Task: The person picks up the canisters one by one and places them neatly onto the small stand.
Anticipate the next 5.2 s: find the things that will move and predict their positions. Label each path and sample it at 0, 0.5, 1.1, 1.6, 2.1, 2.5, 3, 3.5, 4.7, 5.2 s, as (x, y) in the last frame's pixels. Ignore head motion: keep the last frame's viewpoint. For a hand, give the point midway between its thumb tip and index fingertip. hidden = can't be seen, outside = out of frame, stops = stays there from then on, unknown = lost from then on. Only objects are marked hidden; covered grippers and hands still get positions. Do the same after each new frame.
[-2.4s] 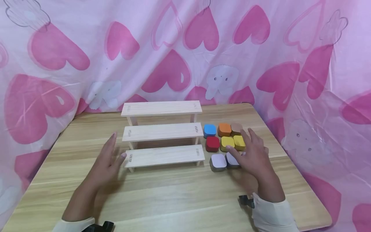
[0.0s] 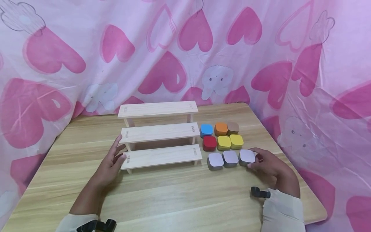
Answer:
light purple square canister: (247, 158) (249, 153) (246, 145) (238, 140) (217, 130) (196, 127) (175, 121) (152, 110) (133, 104) (132, 106)
right hand: (248, 160) (251, 157) (246, 147) (240, 141) (218, 134) (198, 131) (175, 123) (152, 111) (133, 104) (131, 105)

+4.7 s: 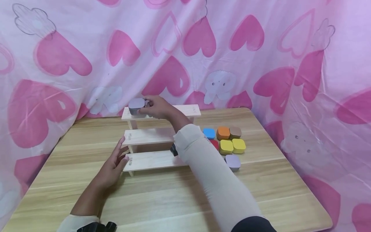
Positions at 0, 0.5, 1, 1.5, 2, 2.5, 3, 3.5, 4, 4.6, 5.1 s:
right hand: (137, 106) (135, 107) (135, 108) (138, 107) (151, 104) (168, 104) (188, 120) (207, 138) (222, 148) (231, 158) (232, 162)

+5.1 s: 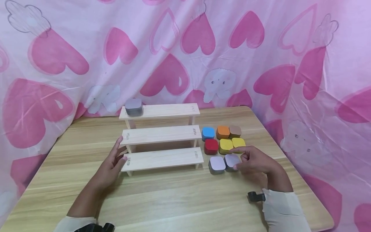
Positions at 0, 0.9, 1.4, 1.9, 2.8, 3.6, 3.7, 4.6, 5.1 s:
light purple square canister: (232, 162) (232, 163) (232, 163) (232, 164) (236, 158) (233, 148) (233, 146) (203, 130) (188, 118)
right hand: (232, 162) (233, 165) (233, 166) (234, 166) (238, 160) (236, 148) (236, 146) (205, 129) (189, 116)

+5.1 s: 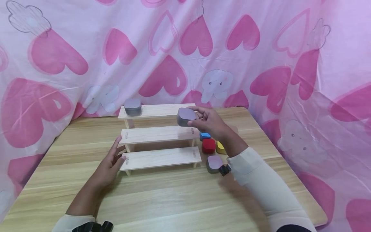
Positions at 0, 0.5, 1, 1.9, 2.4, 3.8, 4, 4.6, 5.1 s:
light purple square canister: (186, 117) (170, 104) (164, 103) (161, 105) stops
right hand: (187, 115) (171, 101) (163, 100) (160, 103) (160, 104) (162, 104) (165, 103) (180, 105) (193, 121)

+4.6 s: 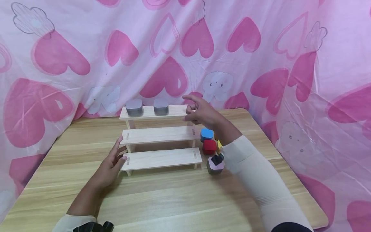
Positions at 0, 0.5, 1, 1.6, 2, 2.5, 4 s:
right hand: (181, 106) (193, 122) (211, 139) (217, 153) (218, 160) (218, 165) (218, 168)

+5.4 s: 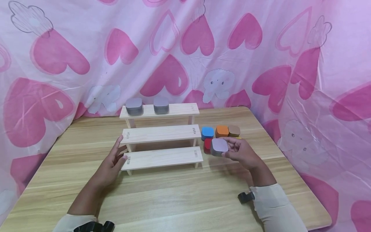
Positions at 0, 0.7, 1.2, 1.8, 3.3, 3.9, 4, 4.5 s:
light purple square canister: (219, 148) (217, 133) (210, 119) (200, 109) (186, 104) stops
right hand: (222, 148) (220, 132) (213, 117) (202, 107) (188, 103) stops

